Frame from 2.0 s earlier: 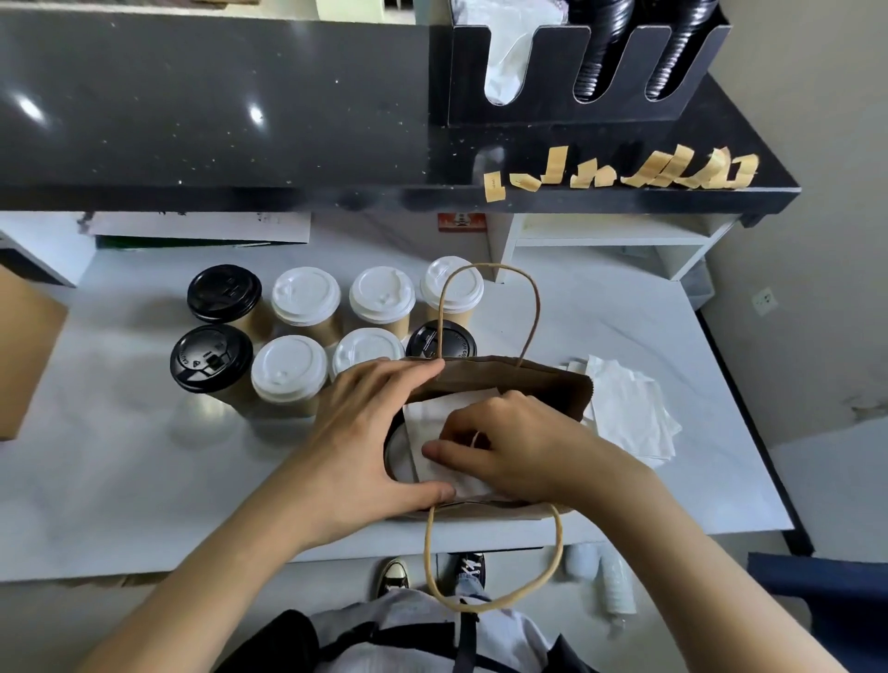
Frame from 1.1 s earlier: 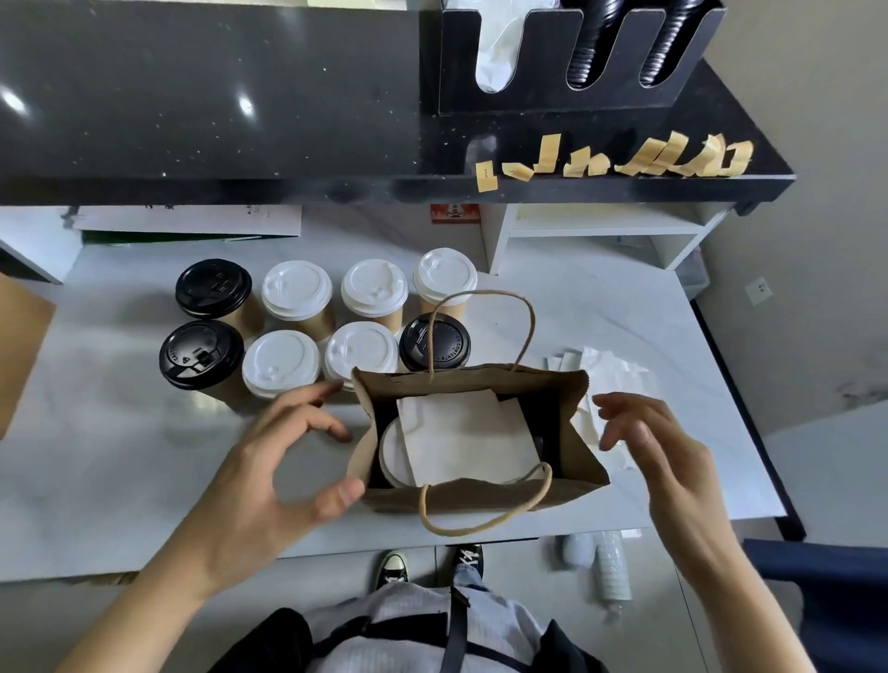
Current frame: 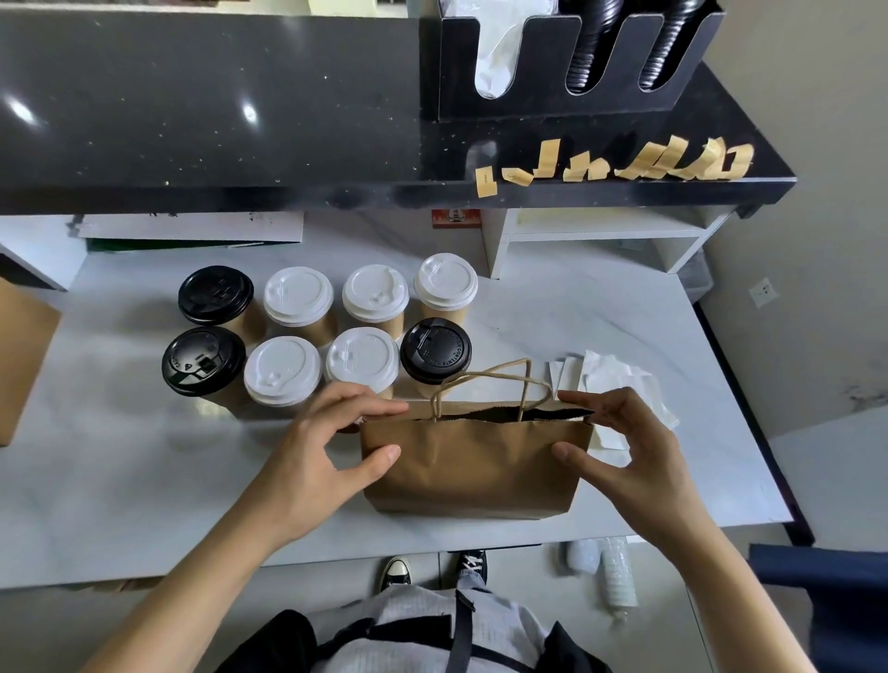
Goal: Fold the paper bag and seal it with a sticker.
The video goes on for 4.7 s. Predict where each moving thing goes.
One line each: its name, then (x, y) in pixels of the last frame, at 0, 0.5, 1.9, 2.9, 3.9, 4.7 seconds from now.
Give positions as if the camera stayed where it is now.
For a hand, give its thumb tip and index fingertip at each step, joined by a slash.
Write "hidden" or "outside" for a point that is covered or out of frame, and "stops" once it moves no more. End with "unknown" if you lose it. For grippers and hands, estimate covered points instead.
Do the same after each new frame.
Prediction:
brown paper bag: (472, 463) (477, 463) (510, 462) (477, 467) (467, 461) (462, 471)
tan sticker: (486, 182) (486, 182) (486, 182) (486, 182) (499, 179) (517, 387)
left hand: (396, 454)/(406, 412) (402, 442)/(415, 424) (494, 435)/(504, 427) (510, 425)/(497, 434) (501, 416)/(490, 417) (501, 415)/(495, 410)
right hand: (558, 452)/(582, 417) (571, 444)/(570, 431) (573, 437)/(566, 423) (507, 196)/(508, 186) (509, 190)/(513, 187) (531, 395)/(528, 393)

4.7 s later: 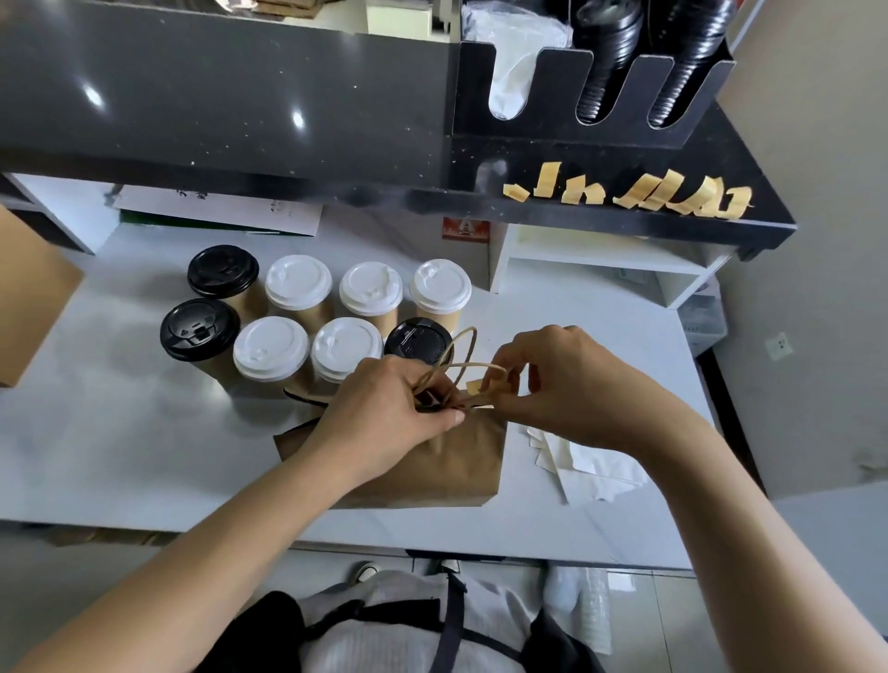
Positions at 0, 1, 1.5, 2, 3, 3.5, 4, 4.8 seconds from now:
brown paper bag: (416, 461) (406, 470) (408, 469) (411, 471) (411, 467) (437, 460) (435, 451) (431, 448)
tan sticker: (479, 386) (482, 410) (481, 422) (484, 423) (480, 425) (511, 425) (519, 423) (521, 429)
left hand: (462, 412)/(456, 407) (471, 412)/(489, 397) (469, 412)/(479, 402) (468, 413)/(469, 409) (468, 414)/(463, 409) (455, 420)/(463, 402) (360, 424)/(372, 399) (359, 422)/(366, 402)
right hand: (491, 395)/(489, 393) (492, 450)/(490, 440) (487, 414)/(484, 401) (484, 424)/(470, 404) (483, 413)/(472, 402) (517, 423)/(509, 417) (522, 421)/(519, 419) (531, 221)/(536, 222)

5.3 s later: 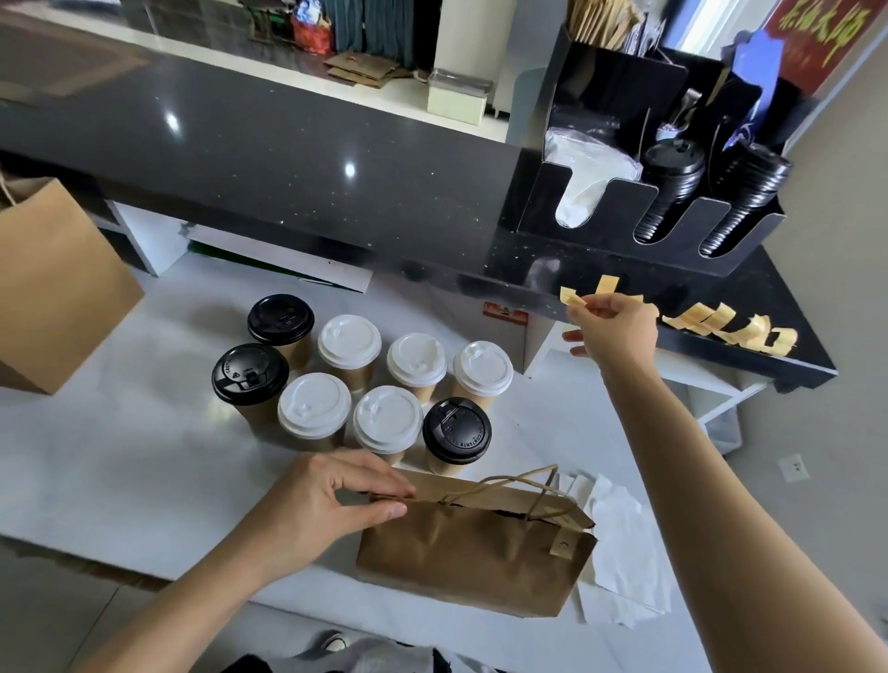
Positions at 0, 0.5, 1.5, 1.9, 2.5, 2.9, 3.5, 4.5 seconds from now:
brown paper bag: (472, 550) (467, 551) (460, 558) (426, 558) (413, 560) (413, 559) (447, 552) (460, 550)
tan sticker: (570, 297) (575, 289) (460, 387) (384, 448) (390, 484) (396, 491) (401, 512) (410, 504)
left hand: (402, 512)/(413, 492) (392, 512)/(412, 492) (393, 508)/(412, 491) (392, 512)/(392, 494) (388, 513)/(391, 471) (392, 506)/(409, 488) (391, 506)/(417, 489) (404, 493)/(401, 494)
right hand: (574, 301)/(582, 303) (585, 292)/(587, 290) (491, 402)/(490, 399) (413, 478)/(407, 477) (407, 511)/(402, 504) (409, 520)/(401, 507) (420, 524)/(411, 521) (428, 532)/(418, 517)

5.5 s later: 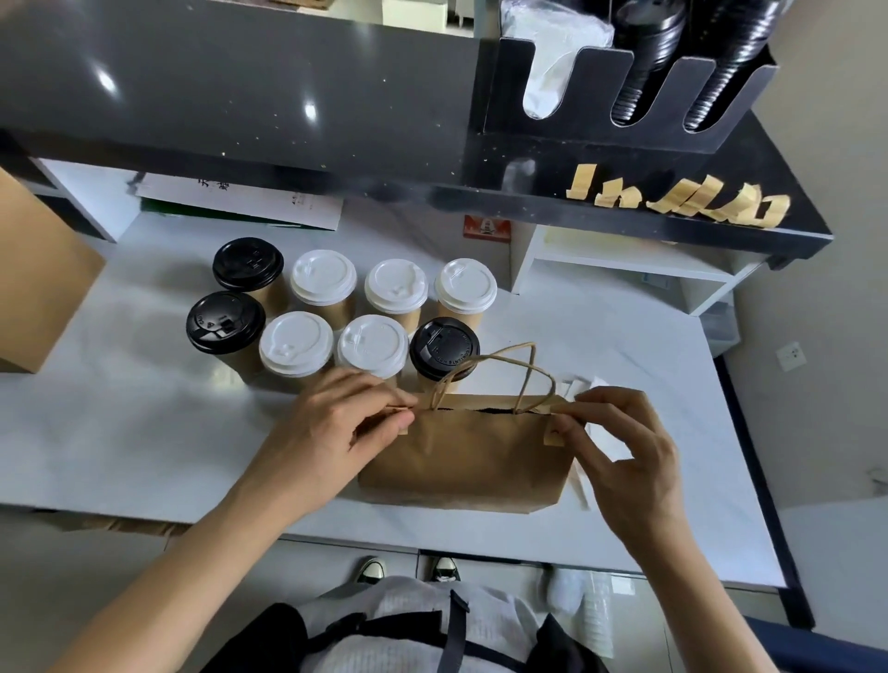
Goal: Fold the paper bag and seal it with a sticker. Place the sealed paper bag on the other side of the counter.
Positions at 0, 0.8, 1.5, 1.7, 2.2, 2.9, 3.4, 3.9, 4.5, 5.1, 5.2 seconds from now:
brown paper bag: (469, 455) (468, 453) (386, 398) (315, 373) (137, 375) outside outside outside outside outside outside
tan sticker: (554, 433) (551, 428) (459, 287) (374, 250) (159, 227) outside outside outside outside outside outside
tan sticker: (402, 422) (388, 423) (261, 334) (162, 311) outside outside outside hidden hidden hidden hidden
left hand: (410, 415)/(412, 403) (411, 509)/(385, 458) (293, 482)/(265, 431) (226, 476)/(167, 415) (67, 489)/outside outside outside unknown
right hand: (555, 417)/(559, 407) (524, 500)/(547, 424) (475, 403)/(473, 350) (406, 377)/(412, 310) (225, 371)/(244, 285) outside outside outside outside outside outside

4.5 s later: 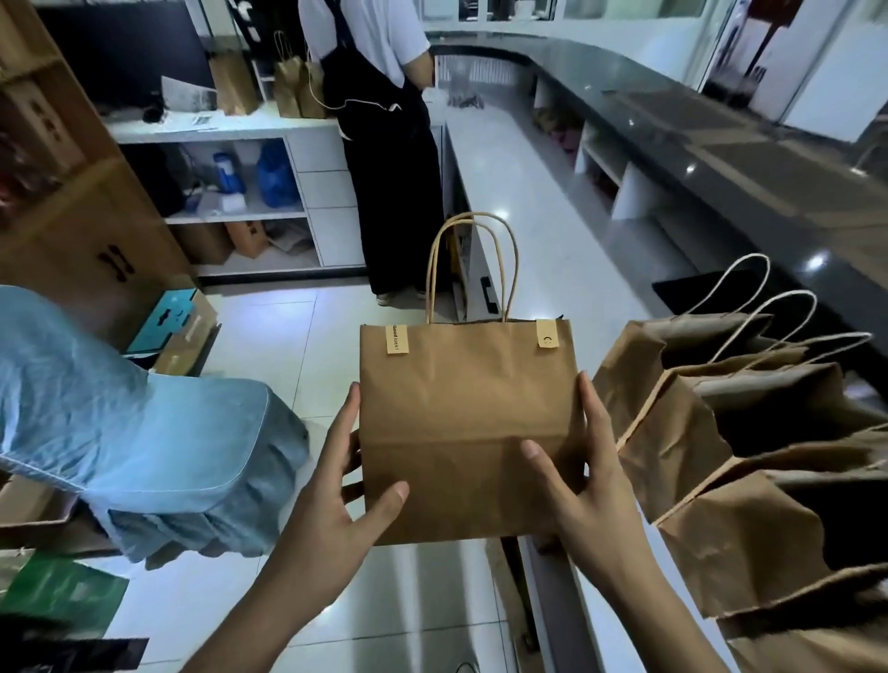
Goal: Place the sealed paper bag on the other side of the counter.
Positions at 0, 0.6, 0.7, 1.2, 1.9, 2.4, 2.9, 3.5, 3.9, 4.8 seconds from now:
brown paper bag: (470, 430) (502, 259) (509, 228) (560, 156) (694, 99) (746, 89) (776, 102) (800, 111) (821, 107) (825, 105)
tan sticker: (547, 334) (563, 167) (570, 141) (624, 78) (776, 24) (833, 13) (859, 36) (881, 47) outside outside
tan sticker: (397, 340) (461, 178) (475, 147) (535, 86) (683, 32) (747, 34) (791, 54) (817, 70) (837, 65) (843, 65)
left hand: (406, 480)/(354, 386) (455, 292)/(427, 225) (462, 265)/(441, 200) (518, 195)/(512, 125) (650, 136)/(654, 63) (712, 136)/(720, 64) (750, 148)/(762, 78) (775, 163)/(793, 96) (788, 165)/(809, 102) (781, 163)/(815, 109)
right hand: (530, 441)/(589, 368) (546, 268)/(598, 228) (552, 240)/(606, 207) (612, 155)/(664, 128) (775, 94)/(799, 78) (839, 86)/(847, 80) (851, 120)/(863, 118) (843, 137)/(879, 130) (846, 139)/(873, 139) (838, 144)/(865, 144)

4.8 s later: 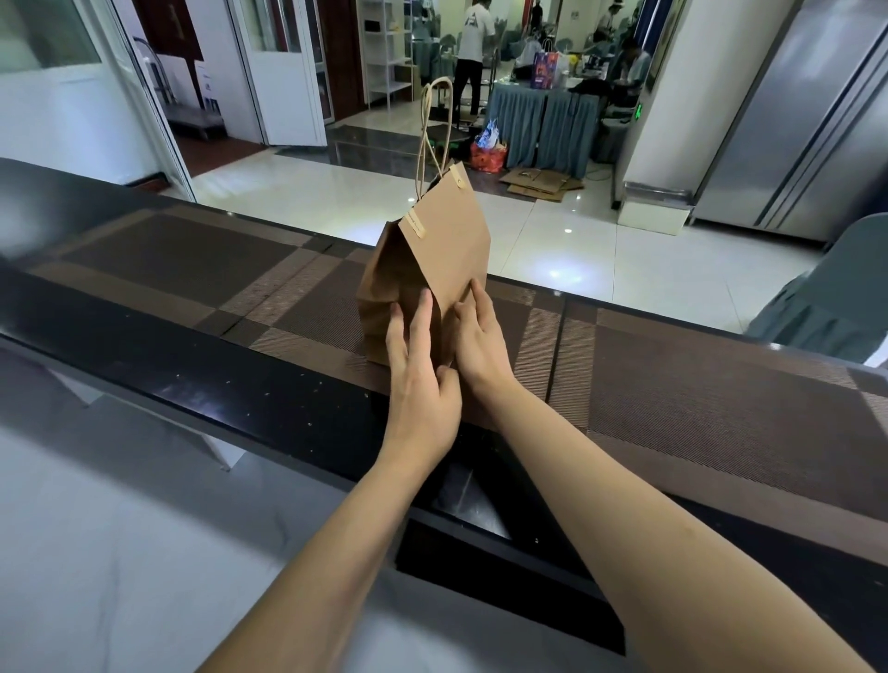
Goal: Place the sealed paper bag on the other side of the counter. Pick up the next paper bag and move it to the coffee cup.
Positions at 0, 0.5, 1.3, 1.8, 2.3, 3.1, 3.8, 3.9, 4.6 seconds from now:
brown paper bag: (427, 275) (430, 307) stops
brown paper bag: (622, 660) (622, 660) (622, 660) (622, 660) outside outside outside outside outside
left hand: (438, 369)/(422, 288) (460, 400)/(453, 318) (773, 656)/(852, 597) outside outside outside outside outside outside
right hand: (465, 302)/(477, 280) (531, 298)/(540, 269) outside unknown

